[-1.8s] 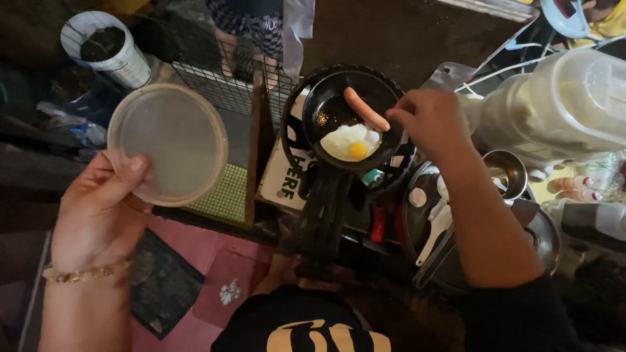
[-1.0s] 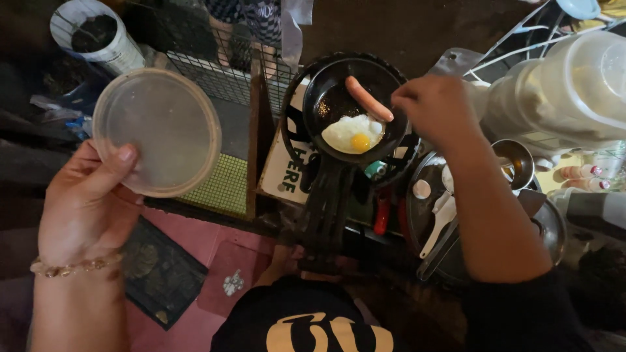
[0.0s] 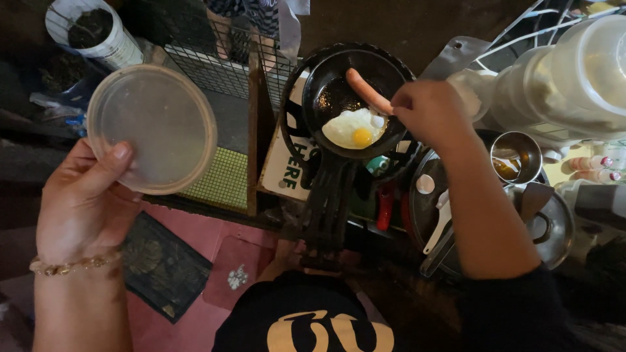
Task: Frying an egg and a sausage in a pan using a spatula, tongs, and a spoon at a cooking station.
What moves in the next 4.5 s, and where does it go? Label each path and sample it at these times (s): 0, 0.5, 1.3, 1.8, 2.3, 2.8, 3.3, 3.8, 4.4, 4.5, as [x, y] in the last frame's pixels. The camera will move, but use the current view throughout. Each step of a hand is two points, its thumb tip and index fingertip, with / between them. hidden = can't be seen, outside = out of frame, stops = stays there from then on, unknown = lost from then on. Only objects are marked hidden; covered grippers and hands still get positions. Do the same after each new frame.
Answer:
round translucent plastic lid: [152, 129] [162, 127] [445, 113] [453, 93] [446, 95] [458, 97] stops
white plastic spoon: [444, 214] [444, 214] [444, 214] [444, 214] [444, 214] [444, 214] [445, 212] [440, 209] [396, 132] [370, 73]
metal tongs: [440, 247] [440, 247] [440, 247] [440, 247] [440, 247] [440, 247] [451, 223] [472, 234] [475, 217] [446, 201]
left hand: [124, 149]/[123, 134] [131, 144]/[133, 122] [424, 112]/[412, 115] [446, 98]/[428, 95] [436, 103]/[422, 99] [444, 103]/[429, 94] [454, 228]/[441, 228] [445, 241]/[445, 234] [368, 169]/[370, 169] [349, 97]/[354, 82]
right hand: [402, 110]/[395, 106] [371, 117]/[369, 117] [403, 238]/[400, 222] [432, 278]/[426, 263] [438, 273]/[428, 260] [437, 272]/[433, 260] [433, 243]/[457, 242] [459, 270]/[475, 264] [467, 261]/[477, 243] [448, 248]/[459, 228]

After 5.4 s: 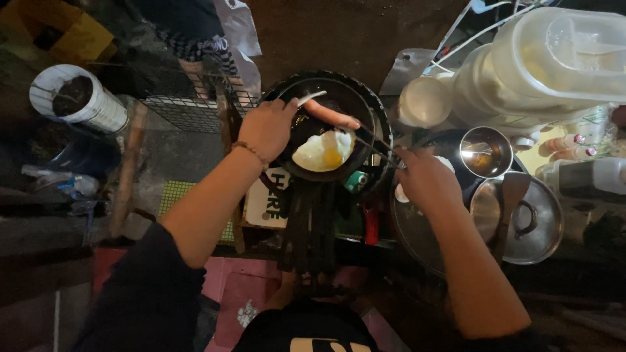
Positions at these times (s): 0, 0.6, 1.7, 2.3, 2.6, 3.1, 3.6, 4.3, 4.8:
white plastic spoon: [309, 98] [298, 109] [299, 101] [288, 104] [297, 120] [297, 113] [294, 101] stops
metal tongs: [377, 146] [379, 140] [377, 134] [369, 121] [372, 114] [361, 131] stops
sausage: [331, 115] [329, 118] [327, 117] [314, 123] [316, 113] [316, 108] stops
left hand: [285, 116]/[292, 105] [283, 114]/[278, 119] [280, 108]/[276, 112] [262, 118]/[257, 118] [277, 123]/[269, 115] [281, 124]/[285, 109] [275, 121]/[281, 104] stops
right hand: [398, 172]/[399, 150] [405, 166]/[406, 149] [408, 152]/[410, 145] [398, 132]/[399, 120] [401, 129]/[401, 117] [373, 152]/[378, 148] stops

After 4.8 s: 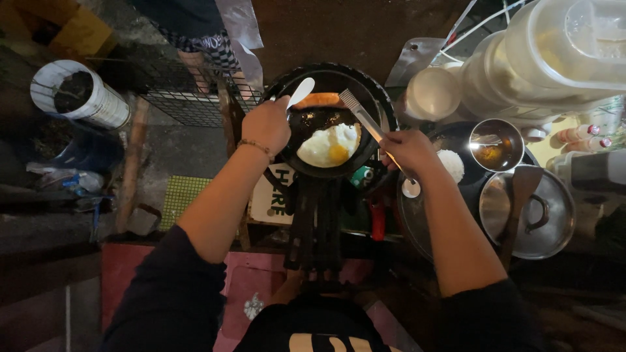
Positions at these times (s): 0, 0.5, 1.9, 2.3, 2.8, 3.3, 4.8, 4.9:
white plastic spoon: [301, 92] [296, 81] [277, 205] [277, 205] [276, 207] [278, 206] [306, 111] [305, 112]
metal tongs: [370, 125] [369, 122] [402, 186] [379, 161] [346, 135] [345, 140] [359, 132] [359, 138]
left hand: [283, 116]/[287, 98] [280, 106]/[279, 89] [293, 237]/[285, 247] [293, 236]/[286, 247] [294, 237]/[291, 249] [298, 238]/[292, 251] [294, 128]/[296, 140] [295, 129]/[297, 143]
right hand: [381, 143]/[382, 140] [378, 143]/[380, 141] [416, 223]/[412, 216] [383, 197]/[386, 206] [350, 149]/[353, 140] [351, 159]/[356, 150] [368, 152]/[370, 144] [367, 157]/[370, 148]

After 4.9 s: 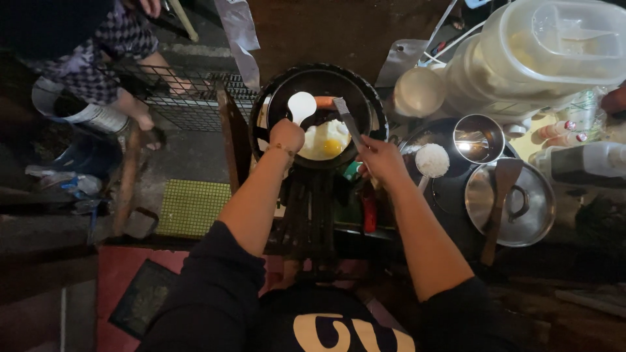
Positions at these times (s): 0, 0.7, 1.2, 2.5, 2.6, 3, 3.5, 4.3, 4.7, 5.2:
white plastic spoon: [301, 107] [303, 107] [303, 106] [303, 106] [302, 106] [303, 105] [303, 104] [304, 106] [304, 106] [272, 94]
metal tongs: [352, 129] [353, 130] [353, 128] [341, 128] [342, 129] [341, 126] [341, 128] [342, 129] [342, 129] [373, 132]
left hand: [292, 122]/[295, 136] [290, 121]/[295, 132] [284, 124]/[298, 133] [282, 124]/[298, 130] [285, 124]/[298, 131] [282, 123]/[296, 130] [285, 129]/[300, 135] [289, 129]/[297, 134] [290, 125]/[298, 135] [262, 119]/[263, 130]
right hand: [360, 146]/[363, 139] [359, 147]/[361, 141] [361, 146]/[363, 138] [348, 145]/[351, 138] [348, 144]/[352, 138] [346, 144]/[350, 136] [348, 146]/[351, 138] [349, 147]/[352, 139] [348, 149]/[350, 141] [388, 159]/[386, 151]

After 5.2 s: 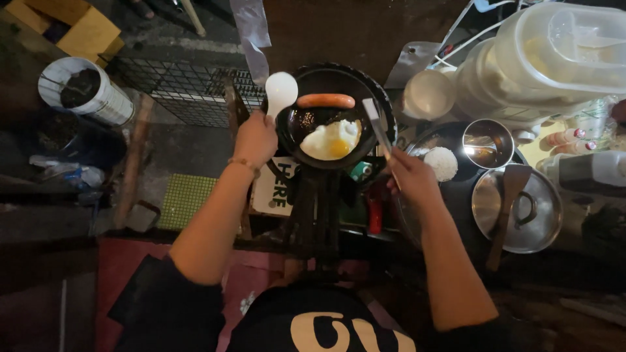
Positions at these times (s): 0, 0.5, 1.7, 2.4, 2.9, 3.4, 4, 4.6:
white plastic spoon: [280, 93] [300, 106] [312, 115] [318, 94] [304, 80] [294, 98] [316, 96] [324, 94]
metal tongs: [380, 134] [359, 139] [363, 138] [397, 174] [404, 183] [360, 149] [382, 150] [404, 176]
left hand: [269, 118]/[269, 129] [284, 129]/[279, 127] [292, 127]/[289, 128] [291, 104]/[297, 99] [282, 98]/[283, 94] [278, 110]/[274, 111] [290, 112]/[294, 106] [295, 111]/[299, 109]
right hand: [394, 161]/[393, 154] [369, 162]/[370, 152] [371, 154]/[376, 152] [408, 205]/[409, 199] [415, 214]/[415, 205] [369, 173]/[369, 168] [391, 178]/[392, 174] [413, 211]/[416, 201]

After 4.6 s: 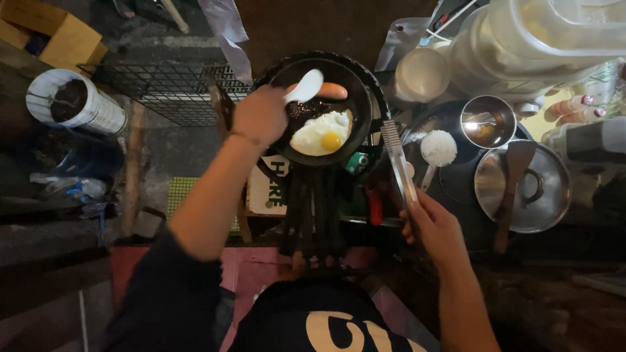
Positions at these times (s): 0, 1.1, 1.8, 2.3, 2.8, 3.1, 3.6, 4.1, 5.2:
white plastic spoon: [306, 87] [282, 129] [286, 116] [296, 112] [301, 112] [303, 108] [308, 111] [309, 106] [334, 97]
metal tongs: [399, 166] [405, 180] [409, 185] [409, 188] [414, 191] [411, 191] [414, 192] [419, 195] [427, 201]
left hand: [277, 108]/[282, 105] [255, 108]/[253, 119] [247, 99]/[247, 116] [276, 96]/[270, 103] [275, 97]/[272, 113] [279, 97]/[278, 112] [286, 102]/[280, 115] [285, 91]/[279, 106] [314, 85]/[309, 98]
right hand: [411, 203]/[413, 191] [416, 219]/[419, 205] [420, 222]/[422, 210] [420, 227]/[417, 208] [424, 231]/[420, 214] [422, 232]/[420, 213] [425, 233]/[421, 216] [426, 237]/[426, 220] [434, 242]/[433, 225]

